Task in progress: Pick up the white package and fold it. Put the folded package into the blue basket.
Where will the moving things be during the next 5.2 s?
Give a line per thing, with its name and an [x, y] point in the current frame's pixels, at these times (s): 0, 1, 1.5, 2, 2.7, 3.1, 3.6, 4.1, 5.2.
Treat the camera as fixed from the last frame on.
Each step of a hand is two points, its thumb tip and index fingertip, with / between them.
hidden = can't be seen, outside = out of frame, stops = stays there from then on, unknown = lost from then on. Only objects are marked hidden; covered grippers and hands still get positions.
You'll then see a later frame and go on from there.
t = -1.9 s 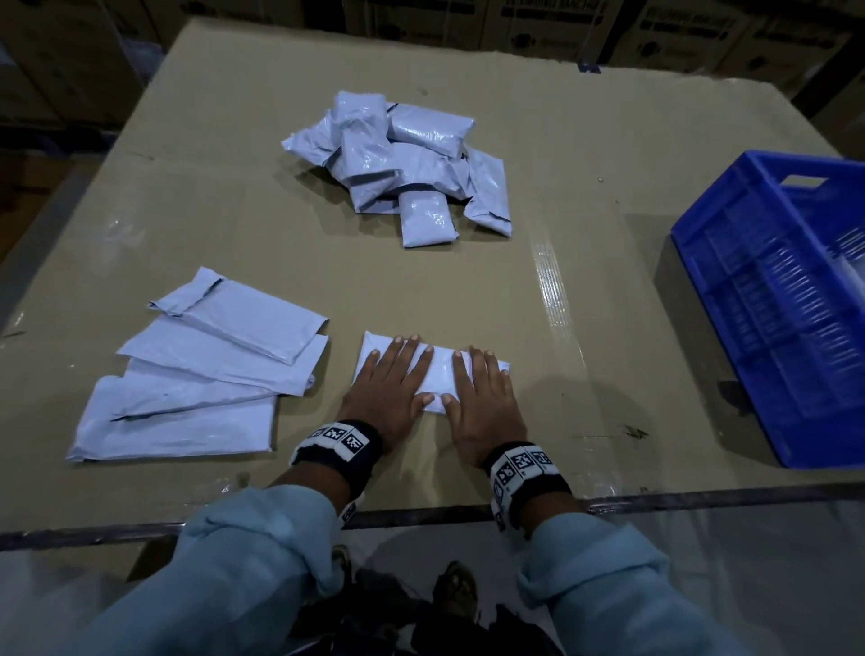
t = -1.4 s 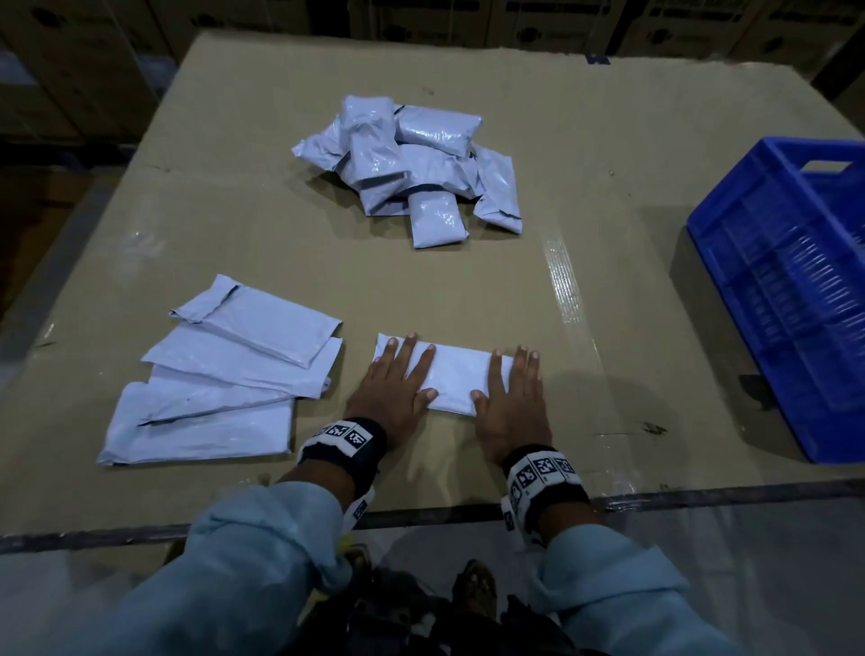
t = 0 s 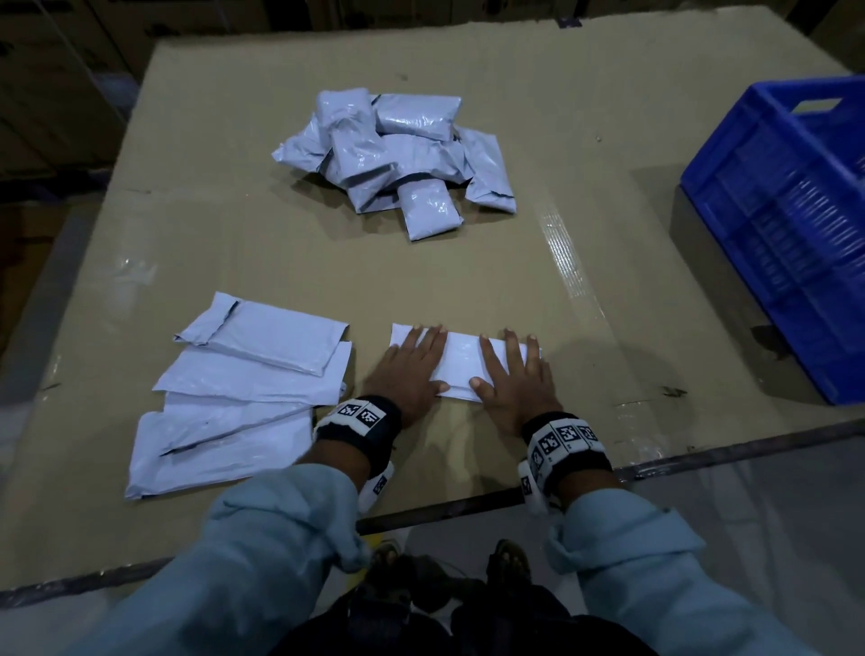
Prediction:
white plastic mailer package: [458, 363] [549, 398] [665, 349] [806, 238] outside outside outside outside outside
left hand: [446, 381]/[441, 328] [521, 421]/[516, 348] [593, 383]/[563, 339] [632, 326]/[584, 291] [686, 307]/[608, 271] [680, 307]/[599, 274] [681, 309]/[607, 273] stops
right hand: [476, 376]/[487, 336] [562, 420]/[581, 373] [682, 381]/[715, 369] [809, 252]/[843, 237] outside outside outside outside outside

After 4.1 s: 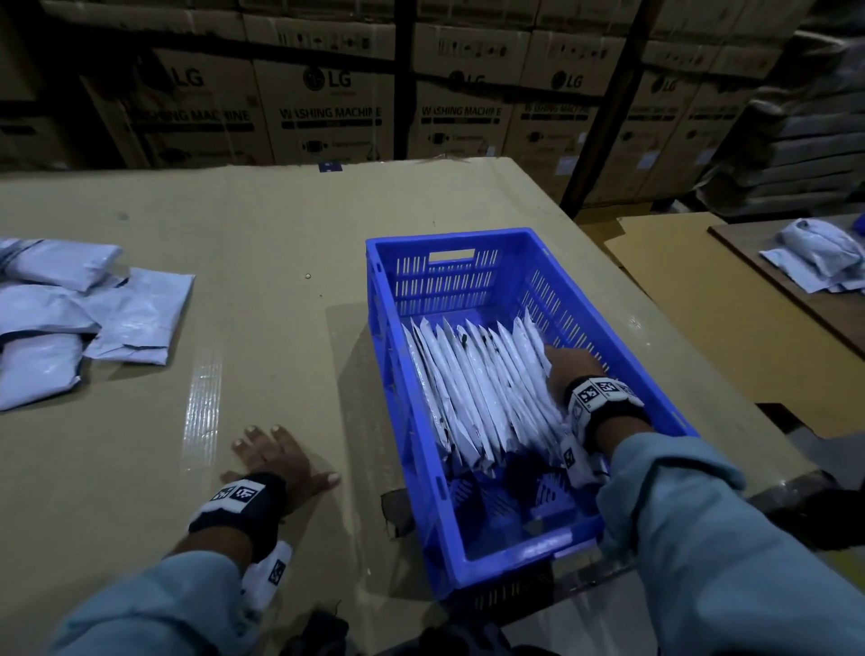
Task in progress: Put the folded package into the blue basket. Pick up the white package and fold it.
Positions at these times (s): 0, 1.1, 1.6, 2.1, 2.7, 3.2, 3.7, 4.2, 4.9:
white plastic mailer package: [539, 363] [518, 363] [524, 361] [532, 362] [527, 369] hidden hidden hidden hidden
left hand: [338, 473]/[267, 430] [338, 468]/[264, 432] [337, 470]/[268, 431] [336, 471]/[271, 429] [324, 478]/[273, 428] [250, 491]/[240, 462] outside/[62, 575] outside outside
right hand: [558, 376]/[548, 336] [509, 367]/[524, 344] [519, 353]/[534, 356] [538, 352]/[551, 377] [555, 382]/[545, 377] [483, 340]/[497, 326] [167, 495]/[207, 456] outside outside

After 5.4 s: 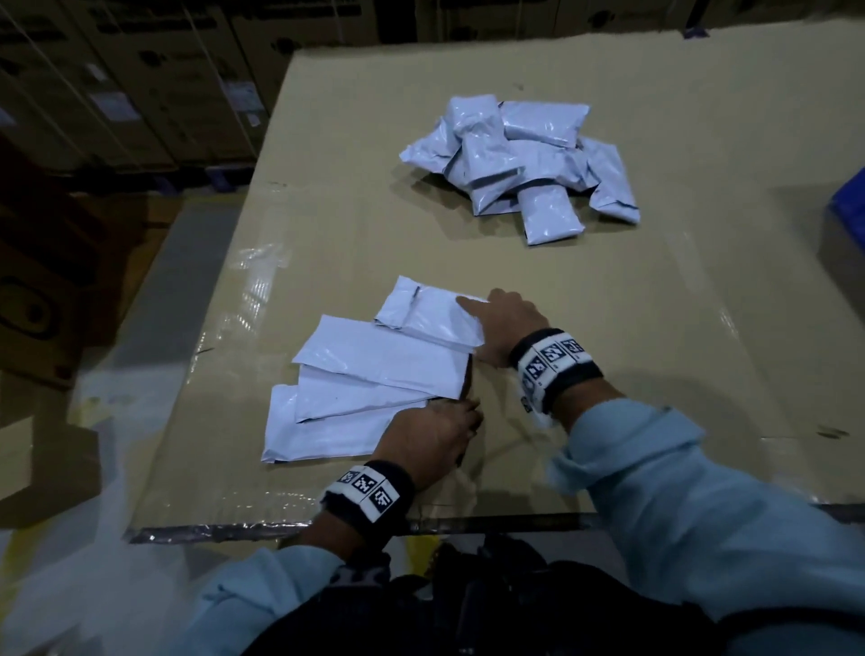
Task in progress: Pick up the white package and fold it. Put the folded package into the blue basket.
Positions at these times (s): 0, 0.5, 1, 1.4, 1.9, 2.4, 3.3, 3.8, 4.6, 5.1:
white mailer package with black-edged flap: [439, 315] [556, 380] [559, 382] [553, 379] [552, 381] [552, 381] outside outside outside outside
left hand: [465, 437]/[474, 429] [543, 389]/[548, 353] [548, 393]/[529, 350] [541, 384]/[526, 342] [538, 392]/[511, 347] [538, 397]/[506, 339] [776, 395]/[713, 388] [849, 335]/[800, 334] outside outside
right hand: [472, 349]/[462, 297] [575, 409]/[577, 374] [585, 394]/[599, 360] [568, 395]/[588, 356] [580, 382]/[614, 350] [577, 397]/[601, 353] outside outside outside outside

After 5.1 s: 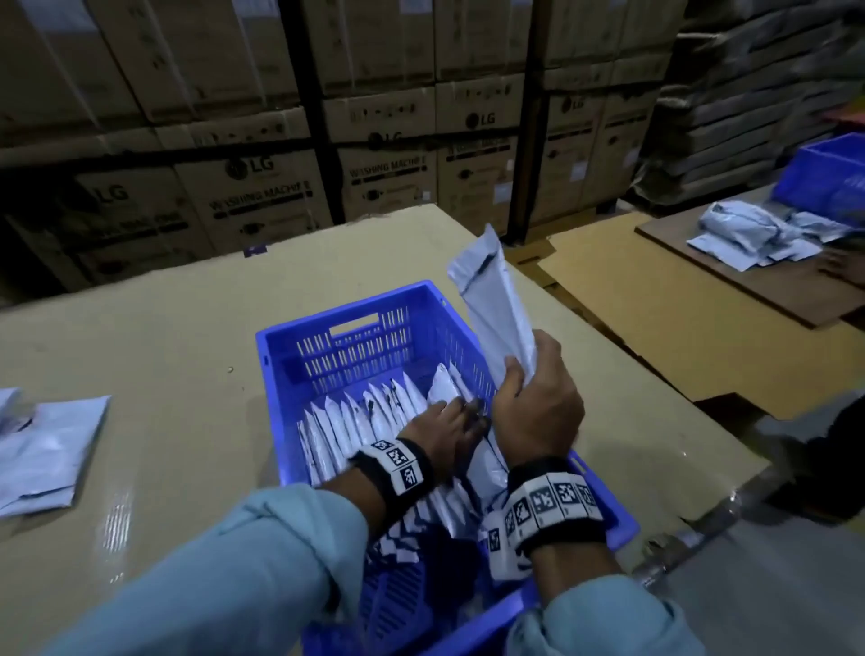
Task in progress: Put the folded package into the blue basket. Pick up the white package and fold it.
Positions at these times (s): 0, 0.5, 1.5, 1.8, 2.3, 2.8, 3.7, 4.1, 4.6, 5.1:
white mailer package with black-edged flap: [496, 308] [467, 354] [446, 423] [447, 423] [444, 425] [445, 431] hidden hidden hidden hidden
left hand: [462, 455]/[463, 430] [447, 449]/[461, 422] [406, 443]/[437, 398] [416, 448]/[444, 408] [417, 450]/[438, 414] [400, 404]/[422, 374] outside outside outside outside
right hand: [513, 359]/[533, 335] [479, 389]/[493, 371] [464, 448]/[448, 416] [459, 451]/[454, 419] [451, 457]/[456, 432] [449, 443]/[460, 425] outside/[27, 634] outside outside outside

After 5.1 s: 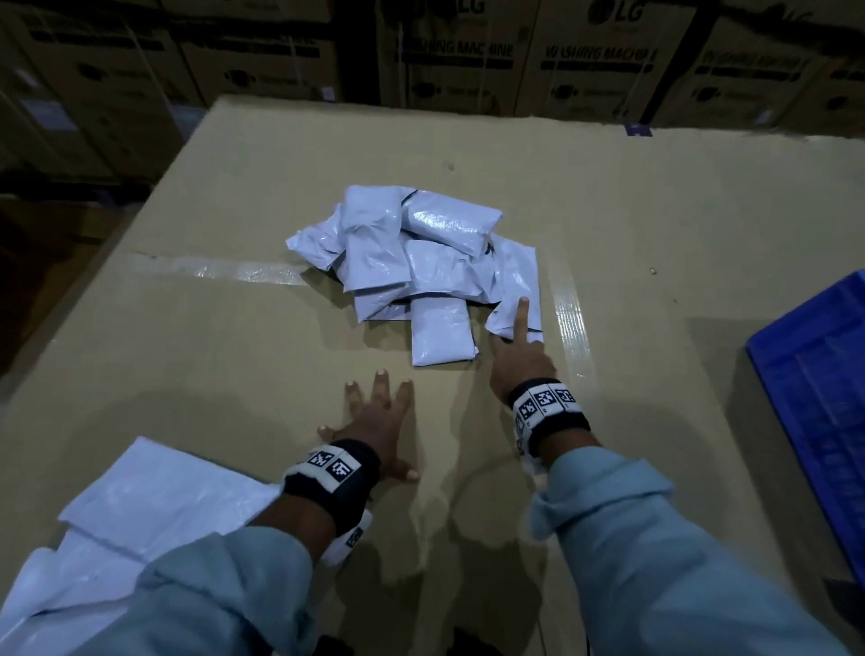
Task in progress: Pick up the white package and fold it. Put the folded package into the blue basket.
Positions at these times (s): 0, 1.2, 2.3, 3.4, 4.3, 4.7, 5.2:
wrinkled white mailer package: [516, 288] [561, 530] [553, 528] [554, 550] outside outside outside
left hand: [416, 482]/[408, 386] [541, 573]/[526, 515] [542, 556]/[539, 501] [535, 570]/[498, 483] outside outside outside
right hand: [509, 363]/[483, 329] [626, 579]/[633, 536] [570, 576]/[573, 519] [580, 590]/[626, 522] outside outside outside

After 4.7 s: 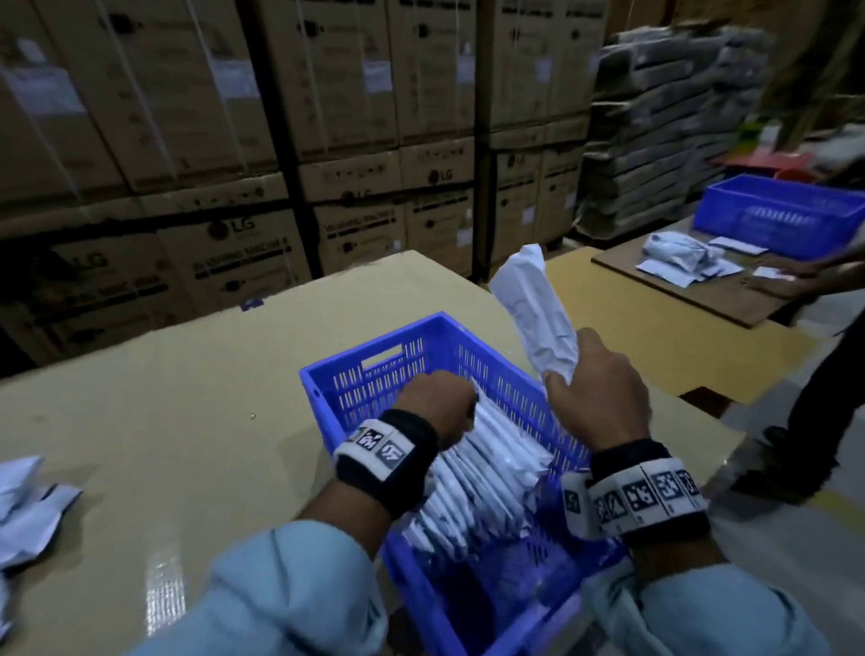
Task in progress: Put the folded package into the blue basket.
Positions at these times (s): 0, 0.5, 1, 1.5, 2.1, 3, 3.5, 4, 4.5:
wrinkled white mailer package: [537, 314] [521, 317] [475, 359] [475, 398] [469, 430] [471, 433] [465, 431] [465, 431] hidden
left hand: [460, 413]/[463, 406] [498, 451]/[500, 448] [489, 440]/[485, 433] [478, 457]/[471, 442] [442, 461]/[456, 391] [452, 466]/[454, 421] [434, 438]/[445, 382] [301, 452]/[296, 422] [40, 643]/[43, 603]
right hand: [555, 370]/[578, 358] [530, 365]/[546, 353] [514, 407]/[515, 391] [508, 430]/[503, 413] [486, 458]/[478, 433] [485, 450]/[488, 455] [489, 447]/[500, 454] [444, 430]/[459, 418] [126, 609]/[169, 561]

